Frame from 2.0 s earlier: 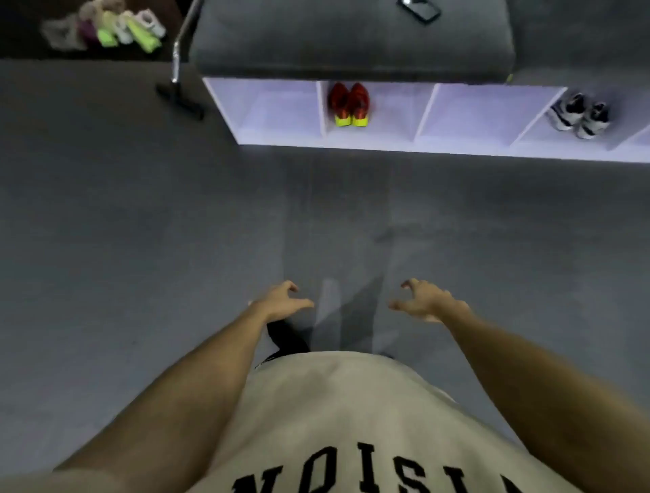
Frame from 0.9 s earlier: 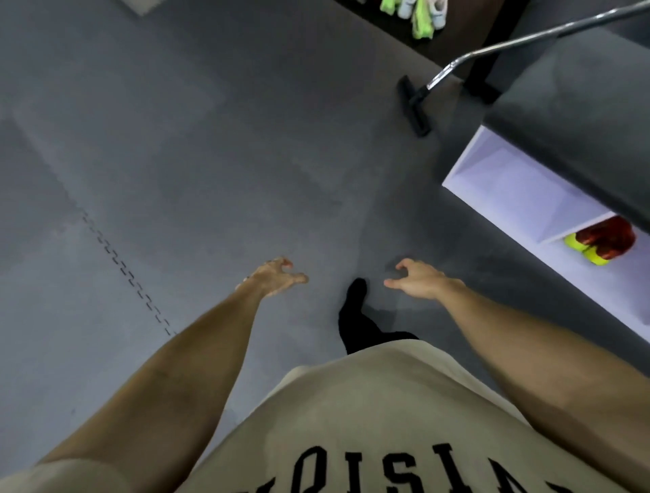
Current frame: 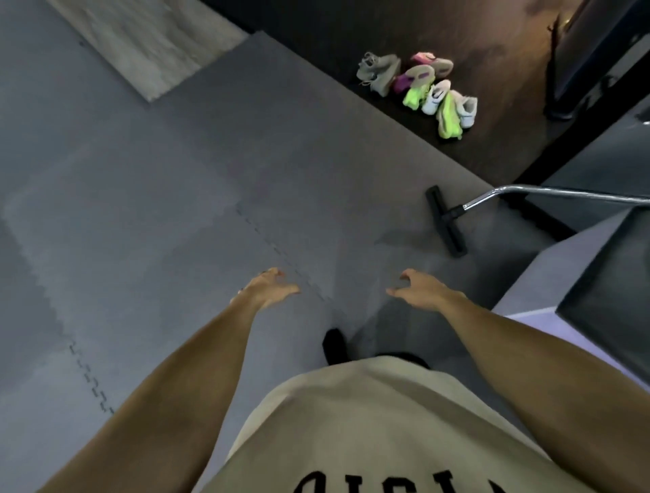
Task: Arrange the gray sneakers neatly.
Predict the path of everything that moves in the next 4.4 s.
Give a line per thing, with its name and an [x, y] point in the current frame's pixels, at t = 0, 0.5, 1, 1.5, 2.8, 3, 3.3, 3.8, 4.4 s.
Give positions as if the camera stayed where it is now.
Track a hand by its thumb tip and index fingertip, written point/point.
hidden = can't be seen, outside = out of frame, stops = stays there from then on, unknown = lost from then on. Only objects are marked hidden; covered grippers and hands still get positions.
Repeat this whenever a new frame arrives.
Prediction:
left hand: [304, 285]/[286, 278] [297, 152]/[281, 157] [290, 66]/[278, 72] [282, 2]/[274, 8] outside outside [362, 18]/[366, 19] [363, 65]/[368, 63] [369, 70]/[363, 70]
right hand: [385, 290]/[400, 278] [362, 167]/[377, 168] [345, 72]/[360, 77] [332, 9]/[349, 18] outside outside [377, 25]/[386, 34] [375, 71]/[381, 74] [375, 82]/[380, 79]

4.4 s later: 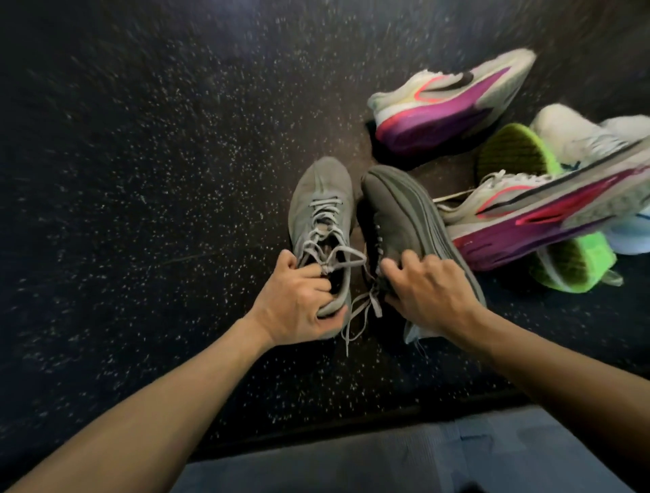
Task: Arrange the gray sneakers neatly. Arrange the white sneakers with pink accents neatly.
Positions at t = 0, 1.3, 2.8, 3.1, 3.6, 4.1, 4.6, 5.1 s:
gray sneaker: [322, 236] [172, 273] [157, 249] stops
gray sneaker: [416, 239] [208, 276] [219, 280] stops
white sneaker with pink accents: [450, 105] [450, 105] [445, 112] [447, 118] [408, 130] [308, 179] [289, 247] [297, 254]
white sneaker with pink accents: [543, 208] [543, 208] [563, 209] [565, 210] [569, 208] [465, 182] [359, 226] [358, 239]
left hand: [346, 298]/[319, 312] [175, 351]/[138, 354] [375, 146]/[390, 90] [384, 169]/[390, 128] [374, 177]/[378, 148] [312, 262]/[313, 238] [286, 327]/[286, 307] [305, 343]/[305, 310]
right hand: [393, 302]/[401, 280] [215, 278]/[233, 276] [435, 212]/[457, 188] [447, 224]/[453, 213] [461, 228]/[453, 240] [424, 245]/[402, 233] [367, 286]/[354, 275] [378, 297]/[367, 302]

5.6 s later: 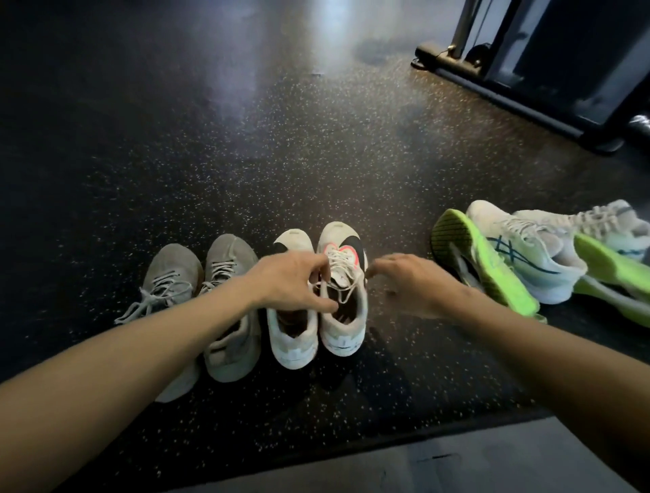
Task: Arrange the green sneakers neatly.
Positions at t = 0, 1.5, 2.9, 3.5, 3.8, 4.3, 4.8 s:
neon green sneaker: [482, 266] [458, 274] [420, 264] [404, 271] [396, 277] [397, 280] [401, 281]
neon green sneaker: [612, 276] [605, 279] outside [547, 245] [478, 255] [457, 280] [452, 289]
left hand: [340, 308]/[328, 280] [547, 320]/[527, 295] [486, 312]/[479, 296] [444, 326]/[438, 311] [427, 334]/[426, 322] [424, 333]/[423, 315] [448, 315]/[435, 292]
right hand: [390, 293]/[363, 274] outside outside [562, 252]/[574, 254] [496, 266]/[489, 261] [460, 286]/[456, 281] [449, 284]/[459, 287]

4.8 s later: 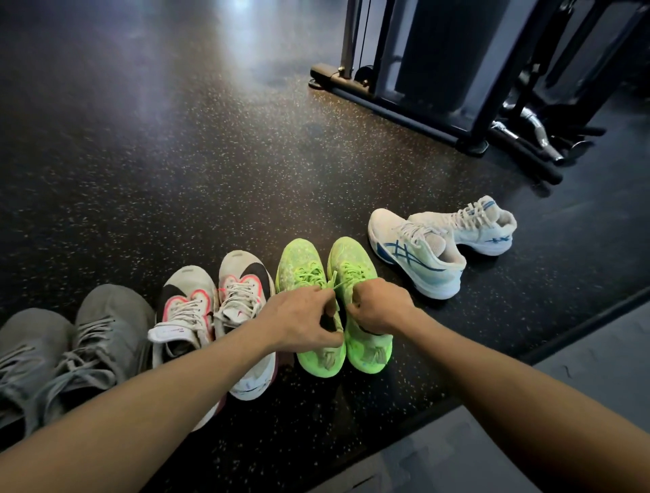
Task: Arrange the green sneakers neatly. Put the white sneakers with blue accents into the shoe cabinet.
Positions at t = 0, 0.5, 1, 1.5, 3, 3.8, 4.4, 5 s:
neon green sneaker: [309, 303] [312, 290] stops
neon green sneaker: [359, 302] [361, 289] stops
white sneaker with blue accents: [416, 253] [416, 253] [432, 249] [413, 251] [413, 288] outside hidden hidden
white sneaker with blue accents: [467, 227] [467, 227] [473, 223] [453, 232] [454, 284] outside hidden hidden
left hand: [344, 335]/[331, 313] [411, 289]/[392, 241] [482, 262]/[454, 234] [465, 274]/[440, 252] [444, 331]/[438, 319] unknown
right hand: [347, 301]/[359, 301] [430, 242]/[436, 218] [511, 212]/[511, 195] [506, 241]/[495, 228] [468, 327]/[477, 312] unknown

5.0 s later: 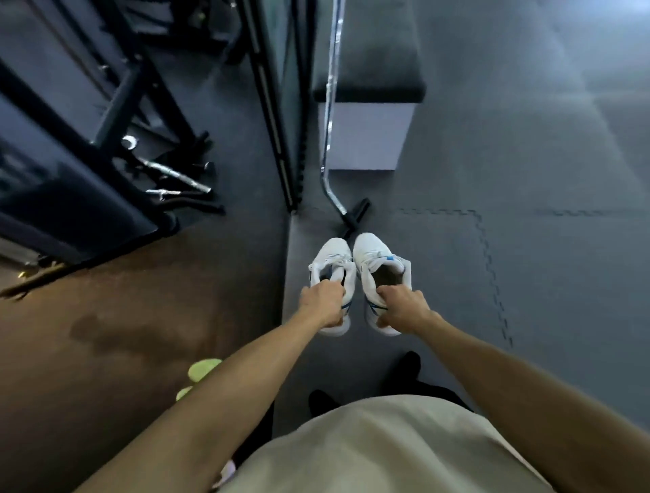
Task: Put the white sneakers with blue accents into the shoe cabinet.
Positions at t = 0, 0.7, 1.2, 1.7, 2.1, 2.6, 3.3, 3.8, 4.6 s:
white sneaker with blue accents: [332, 283] [583, 198] [647, 95] outside outside outside outside outside [498, 30]
white sneaker with blue accents: [382, 280] [638, 219] outside outside outside outside outside outside [495, 21]
left hand: [340, 312]/[337, 302] [527, 237]/[526, 228] [582, 155]/[582, 149] [626, 82]/[625, 77] outside outside outside outside [473, 76]/[471, 75]
right hand: [379, 316]/[382, 304] [566, 265]/[579, 255] [628, 174]/[640, 167] outside outside outside outside outside [468, 69]/[464, 68]

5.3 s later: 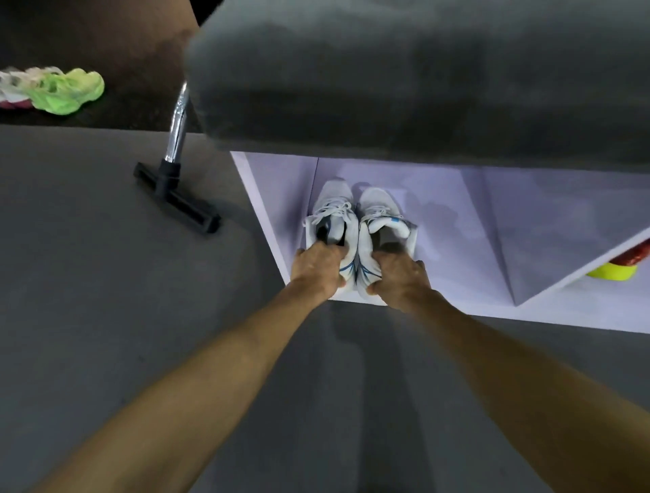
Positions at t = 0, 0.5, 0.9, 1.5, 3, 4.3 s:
white sneaker with blue accents: [332, 234] [340, 198] [336, 205] [336, 205] hidden hidden
white sneaker with blue accents: [384, 240] [378, 200] [385, 203] [385, 203] hidden hidden
left hand: [343, 275]/[343, 256] [345, 232]/[346, 215] [350, 260]/[346, 218] outside/[299, 407] unknown
right hand: [368, 284]/[371, 258] [368, 238]/[372, 220] [367, 262]/[371, 227] outside/[382, 394] unknown

